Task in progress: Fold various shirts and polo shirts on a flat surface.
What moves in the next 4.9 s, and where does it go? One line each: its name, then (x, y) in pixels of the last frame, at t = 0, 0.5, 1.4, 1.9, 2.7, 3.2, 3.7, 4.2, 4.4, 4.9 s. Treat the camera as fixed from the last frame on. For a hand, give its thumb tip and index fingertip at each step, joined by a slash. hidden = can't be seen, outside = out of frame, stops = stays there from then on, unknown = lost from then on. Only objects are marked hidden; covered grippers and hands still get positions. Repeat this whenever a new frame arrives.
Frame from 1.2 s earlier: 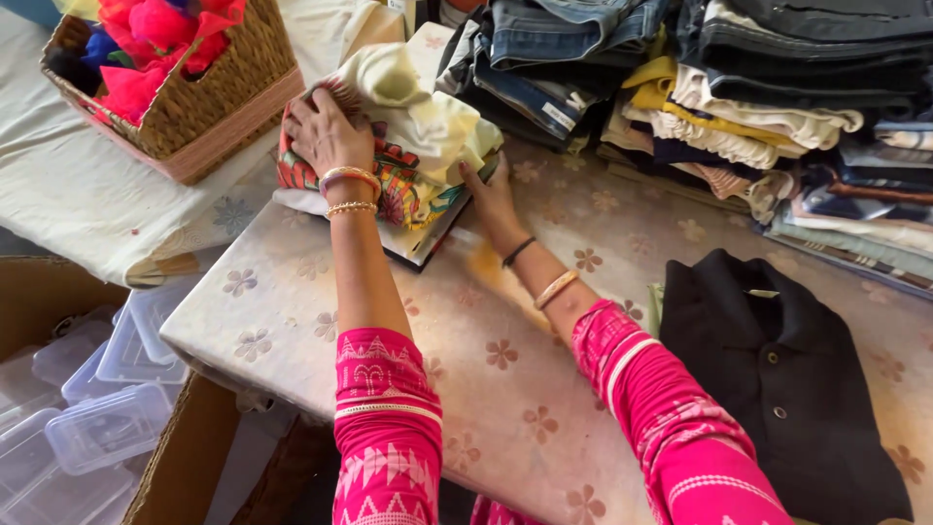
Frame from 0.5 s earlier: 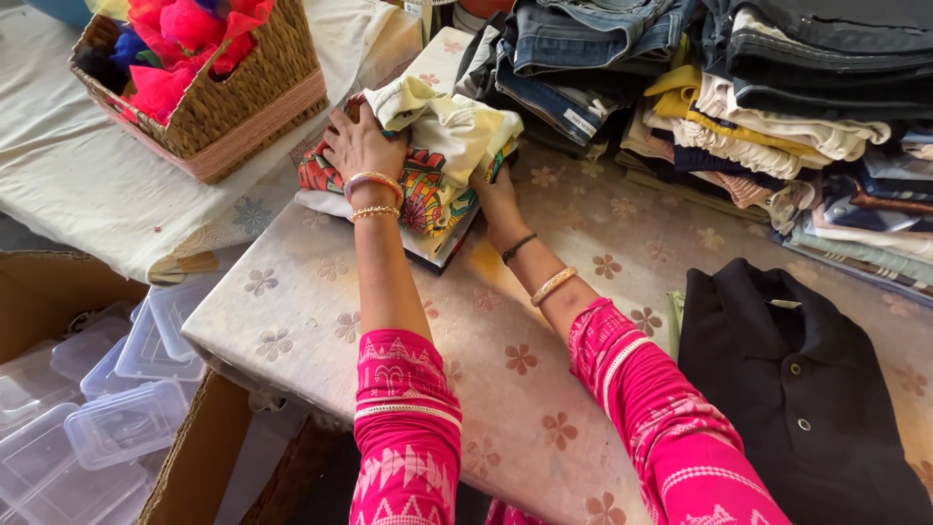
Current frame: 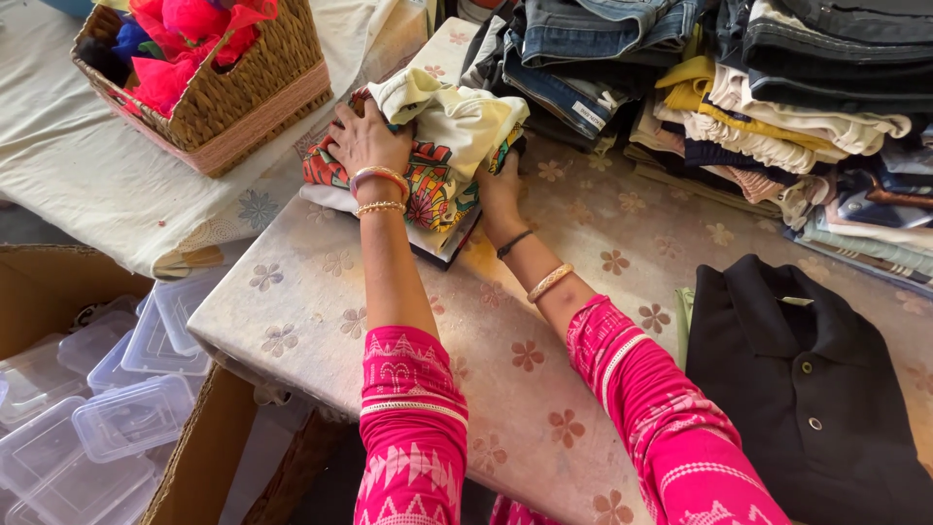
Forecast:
stack of folded shirts topped by a cream graphic T-shirt: (420, 163) (421, 161) (600, 297) (622, 314) (639, 318) (626, 307) (617, 305) (622, 306) (619, 302) (602, 290)
left hand: (413, 125)/(372, 107) (415, 125)/(376, 111) (576, 225)/(540, 199) (570, 229)/(552, 216) (571, 215)/(588, 194) (568, 209)/(563, 182) (565, 218)/(573, 194) (559, 225)/(582, 181) (531, 173)/(530, 156) (567, 138)/(550, 131)
right hand: (473, 158)/(489, 147) (474, 159)/(495, 144) (672, 246)/(669, 229) (749, 272)/(761, 246) (714, 241)/(764, 201) (744, 213)/(760, 195) (727, 221)/(729, 198) (706, 235)/(723, 195) (708, 231)/(721, 195) (690, 235)/(697, 200)

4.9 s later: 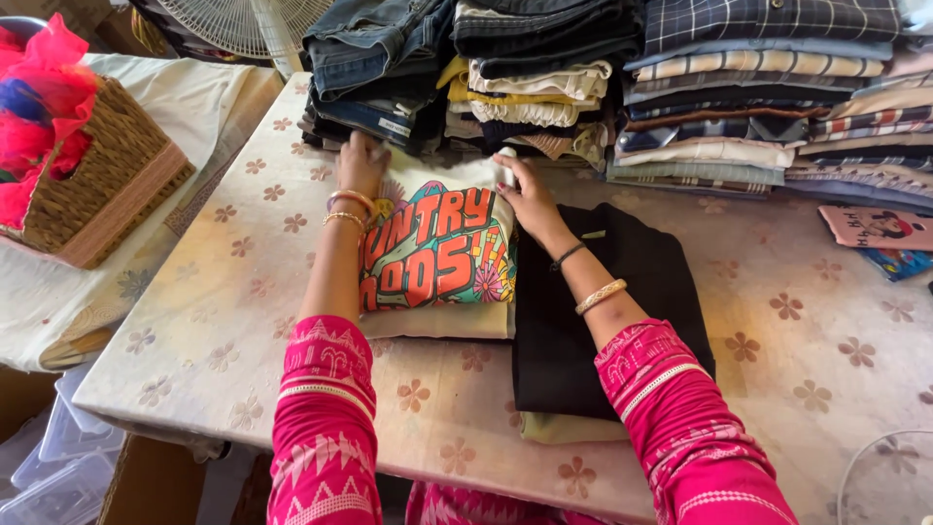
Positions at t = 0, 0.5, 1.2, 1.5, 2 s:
left hand: (385, 141)/(374, 139) (487, 259)/(469, 209) (486, 296)/(485, 272) (525, 391)/(505, 351) (534, 371)/(524, 370)
right hand: (498, 187)/(491, 158) (496, 192)/(498, 173) (580, 186)/(584, 164) (659, 280)/(675, 256) (631, 342)/(636, 286)

